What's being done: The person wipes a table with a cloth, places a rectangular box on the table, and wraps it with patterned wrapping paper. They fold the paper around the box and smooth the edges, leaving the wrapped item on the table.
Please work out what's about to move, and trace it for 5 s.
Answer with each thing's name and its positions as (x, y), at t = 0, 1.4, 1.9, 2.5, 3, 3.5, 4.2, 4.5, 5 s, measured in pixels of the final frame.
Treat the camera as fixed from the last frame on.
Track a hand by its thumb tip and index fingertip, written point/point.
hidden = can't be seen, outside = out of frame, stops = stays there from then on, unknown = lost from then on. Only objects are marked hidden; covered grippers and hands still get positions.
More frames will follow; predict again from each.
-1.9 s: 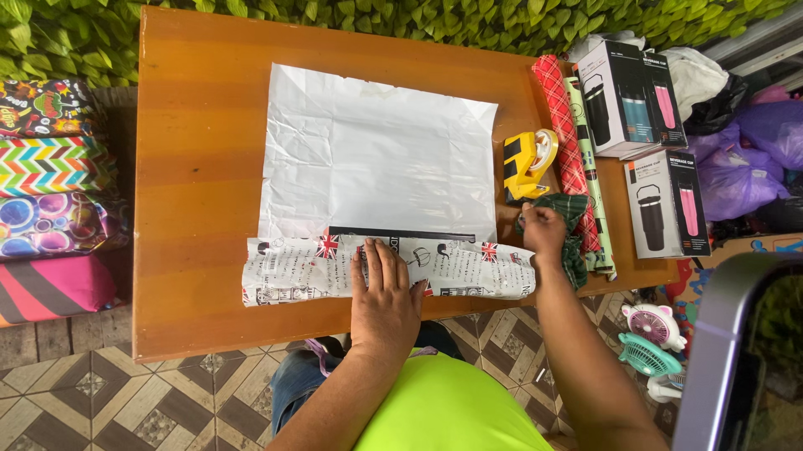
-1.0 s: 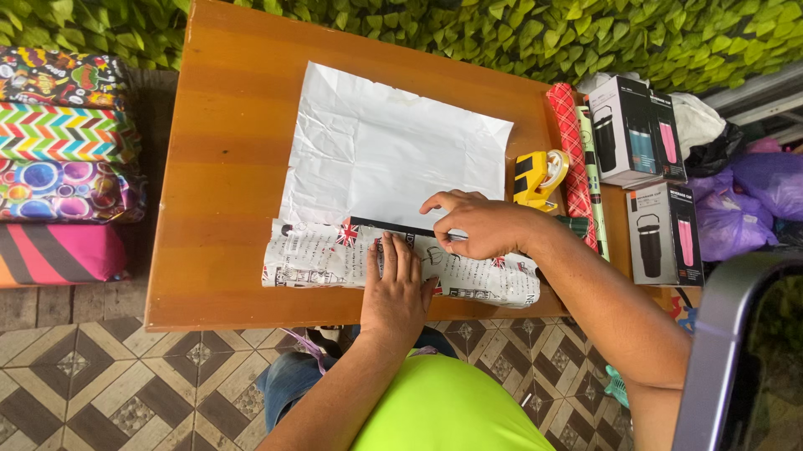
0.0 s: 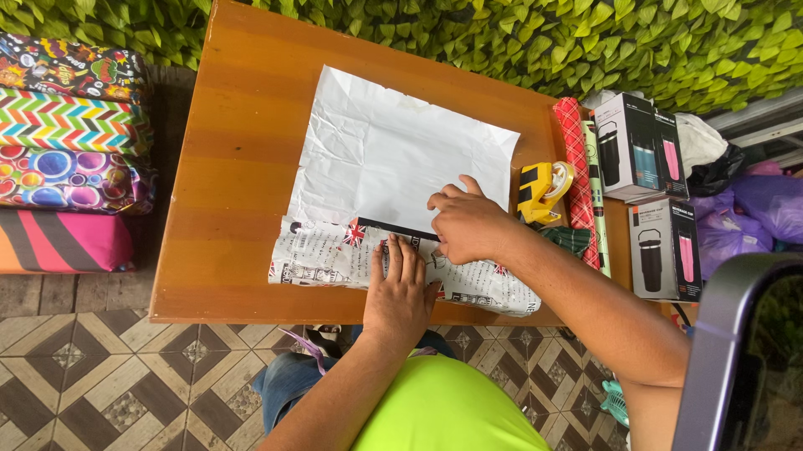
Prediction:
black rectangular box: (412, 233) (420, 235) (419, 232) (423, 232) (425, 231) (438, 228) stops
left hand: (438, 285)/(412, 246) (440, 285)/(411, 245) (440, 285)/(412, 246) (436, 290)/(411, 238) (416, 282)/(395, 242) (396, 266)/(389, 240) (388, 273)/(388, 237) stops
right hand: (445, 254)/(452, 244) (468, 229)/(463, 226) (452, 243)/(450, 236) (448, 306)/(463, 232) (469, 289)/(473, 217) (586, 220)/(580, 221) (558, 200)/(557, 204) (577, 205)/(574, 210) (562, 225)/(557, 229)

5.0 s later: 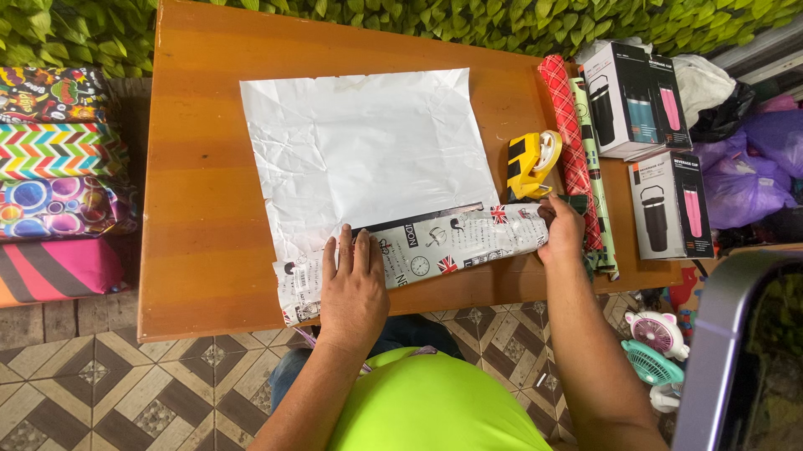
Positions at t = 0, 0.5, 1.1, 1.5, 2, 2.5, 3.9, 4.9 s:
black rectangular box: (418, 218) (418, 218) (417, 218) (416, 219) (418, 217) (418, 217) (379, 226) (404, 221)
right hand: (553, 196)/(548, 200) (543, 198)/(541, 205) (541, 197)/(535, 207) (555, 199)/(548, 200) (543, 209)/(535, 205) (574, 205)/(565, 206) (392, 236)/(404, 220) (406, 186)/(410, 183)

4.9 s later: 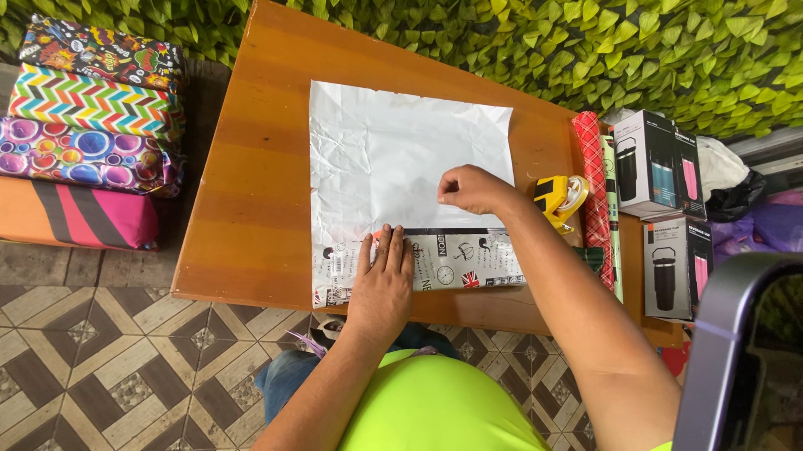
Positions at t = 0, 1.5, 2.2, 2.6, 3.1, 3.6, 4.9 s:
London-print wrapping paper: (412, 200) (426, 206) (439, 204) (431, 212) (417, 217) stops
black rectangular box: (439, 232) (449, 228) (448, 209) (444, 205) hidden hidden hidden
left hand: (403, 279)/(402, 240) (426, 270)/(407, 232) (426, 299)/(425, 261) (396, 277)/(390, 261) (406, 257)/(403, 261) (406, 242)/(383, 258) (411, 256)/(395, 213)
right hand: (440, 203)/(444, 201) (479, 300)/(487, 232) (484, 287)/(484, 225) (482, 278)/(479, 223) (465, 257)/(453, 236) (456, 246)/(448, 221) (442, 259)/(454, 217)

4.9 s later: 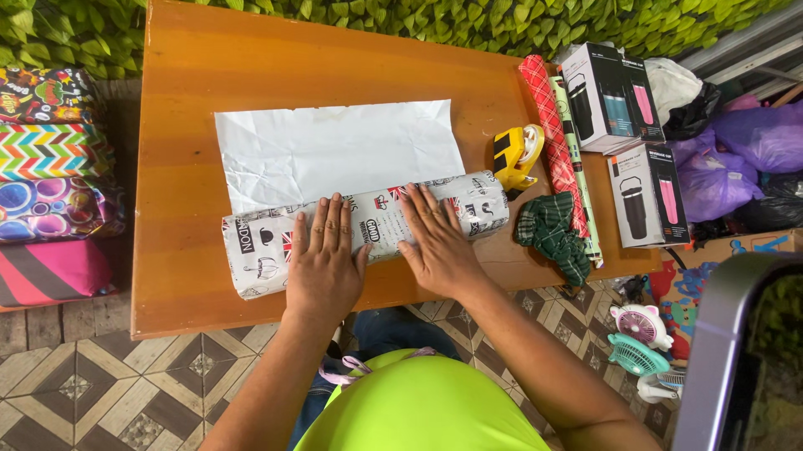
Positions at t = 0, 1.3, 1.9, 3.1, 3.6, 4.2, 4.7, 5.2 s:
left hand: (366, 246)/(341, 204) (209, 264)/(232, 264) (254, 311)/(245, 299) (255, 300)/(245, 288) (231, 293)/(233, 286) (238, 294)/(242, 286) (359, 291)/(359, 238) (362, 268)/(360, 220)
right hand: (401, 242)/(406, 196) (518, 210)/(505, 206) (484, 253)/(482, 239) (483, 253)/(484, 243) (496, 251)/(493, 242) (498, 253)/(495, 246) (449, 277)/(457, 225) (423, 272)/(420, 217)

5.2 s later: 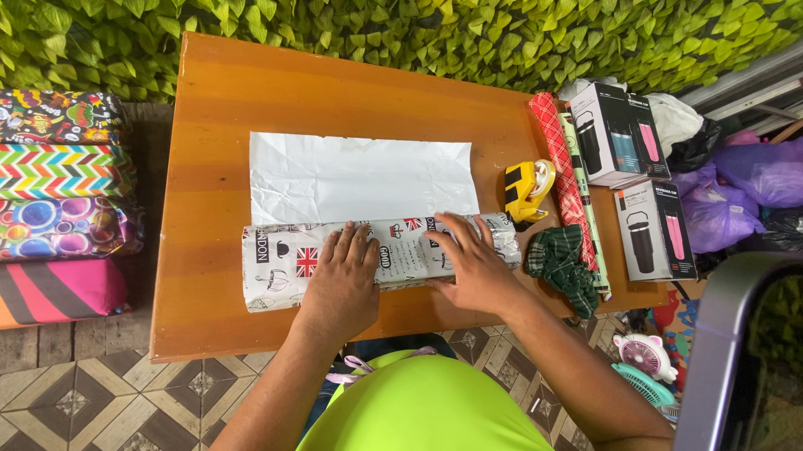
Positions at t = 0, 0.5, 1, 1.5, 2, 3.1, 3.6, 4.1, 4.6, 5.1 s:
London-print wrapping paper: (376, 234) (377, 236) (380, 253) (378, 257) (372, 255) (377, 261) stops
left hand: (373, 282)/(372, 235) (378, 278)/(366, 232) (370, 250)/(343, 246) (379, 270)/(373, 238) (322, 309)/(319, 256) (255, 329)/(255, 316) (252, 325)/(252, 313) (256, 325)/(252, 314) (260, 325)/(255, 314) (264, 317)/(232, 273)
right hand: (431, 288)/(429, 233) (441, 277)/(425, 226) (428, 250)/(416, 228) (423, 304)/(429, 250) (452, 292)/(454, 256) (488, 289)/(485, 283) (491, 284)/(490, 278) (489, 287)/(489, 281) (491, 288)/(490, 283) (514, 282)/(531, 249)

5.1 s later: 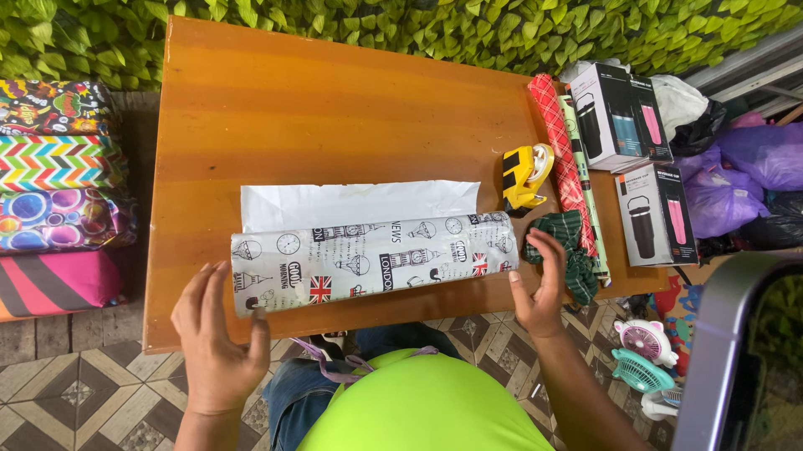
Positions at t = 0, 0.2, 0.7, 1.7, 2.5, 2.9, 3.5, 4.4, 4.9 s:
London-print wrapping paper: (373, 252) (373, 252) (370, 247) (367, 218) (370, 204) (380, 196) (378, 183) (371, 187) (375, 182)
left hand: (255, 312)/(220, 268) (333, 306)/(328, 264) (359, 299)/(365, 267) (302, 284)/(256, 261) (358, 216)/(337, 201) (359, 206)/(346, 200) (358, 199)/(339, 195) (335, 274)/(322, 244) (427, 241)/(367, 204)
right hand: (512, 272)/(529, 239) (457, 289)/(465, 240) (422, 287)/(414, 240) (415, 213)/(411, 187) (402, 214)/(406, 225) (420, 207)/(397, 203) (416, 190)/(401, 190) (429, 271)/(444, 234) (429, 270)/(441, 238)

